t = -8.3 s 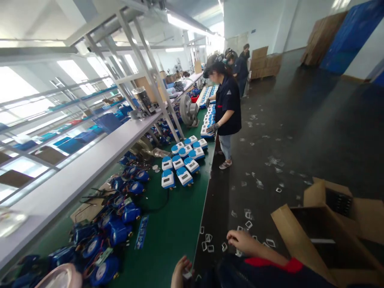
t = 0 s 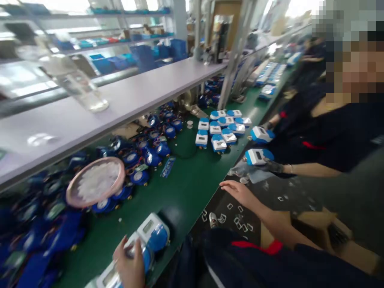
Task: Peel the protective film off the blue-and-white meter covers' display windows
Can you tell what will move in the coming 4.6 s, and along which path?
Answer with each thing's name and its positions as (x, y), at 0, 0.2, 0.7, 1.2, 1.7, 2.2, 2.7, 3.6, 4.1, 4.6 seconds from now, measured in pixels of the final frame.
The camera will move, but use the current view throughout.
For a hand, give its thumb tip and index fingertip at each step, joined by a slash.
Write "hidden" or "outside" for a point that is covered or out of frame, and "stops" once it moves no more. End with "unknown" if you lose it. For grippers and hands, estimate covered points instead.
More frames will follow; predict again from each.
blue-and-white water meter: (108, 280) (108, 280) (108, 280) outside outside outside outside outside stops
blue-and-white water meter: (132, 254) (119, 282) stops
blue-and-white water meter: (154, 232) (154, 232) (148, 245) (157, 233) stops
blue-and-white water meter: (262, 134) (262, 134) (262, 134) (175, 200) (185, 195) (185, 198) (183, 201) (186, 203) stops
left hand: (144, 237)/(135, 233) (128, 260)/(133, 254) outside outside outside outside outside outside unknown
right hand: (224, 189)/(219, 187) (209, 210)/(205, 209) outside (165, 224)/(164, 220) (173, 191)/(178, 185) (175, 193)/(181, 187) (176, 195)/(182, 187) outside (154, 213)/(146, 221) (163, 233)/(158, 239)

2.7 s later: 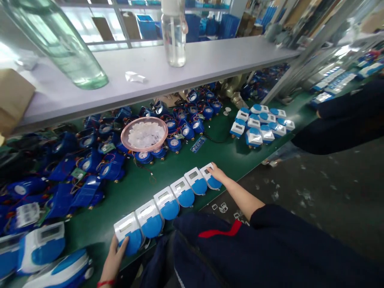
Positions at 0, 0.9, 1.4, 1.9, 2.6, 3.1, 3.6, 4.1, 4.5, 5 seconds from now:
stack of white window films: hidden outside outside outside (110, 272) outside outside outside (81, 274) (96, 254)
left hand: (131, 233)/(123, 229) outside outside outside (104, 271)/(116, 247) outside outside outside/(73, 282) (73, 274)/(85, 253) (88, 252)/(97, 237)
right hand: (209, 168)/(213, 163) outside (195, 174)/(189, 178) (198, 194)/(193, 197) (177, 237)/(178, 243) outside outside outside/(78, 278) (103, 260)/(82, 252) (113, 240)/(96, 234)

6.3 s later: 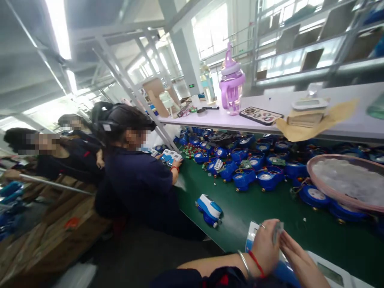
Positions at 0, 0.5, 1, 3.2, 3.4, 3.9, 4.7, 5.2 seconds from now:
stack of white window films: (277, 233) (277, 235) (274, 235) (256, 235) (247, 229) hidden hidden hidden
left hand: (281, 237)/(282, 223) (282, 243)/(282, 226) (280, 243)/(280, 225) (262, 236)/(262, 238) (252, 230)/(252, 228) (253, 224)/(254, 220) stops

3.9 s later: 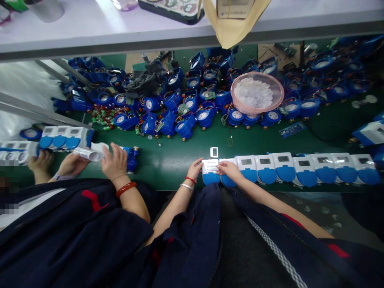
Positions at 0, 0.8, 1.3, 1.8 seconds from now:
right hand: (216, 167)/(218, 168) (215, 167)/(217, 168) (215, 167)/(216, 170) (217, 151)/(217, 147)

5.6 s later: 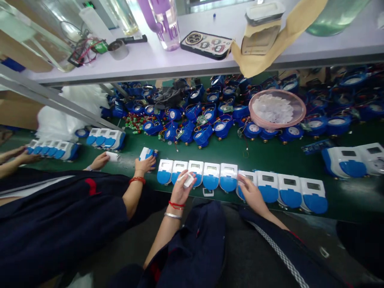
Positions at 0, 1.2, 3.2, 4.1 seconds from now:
stack of white window films: hidden (158, 187) (179, 166) (175, 169)
right hand: (244, 184)/(240, 175) (161, 193)/(159, 181) (187, 166)/(188, 157) (183, 175)/(180, 163)

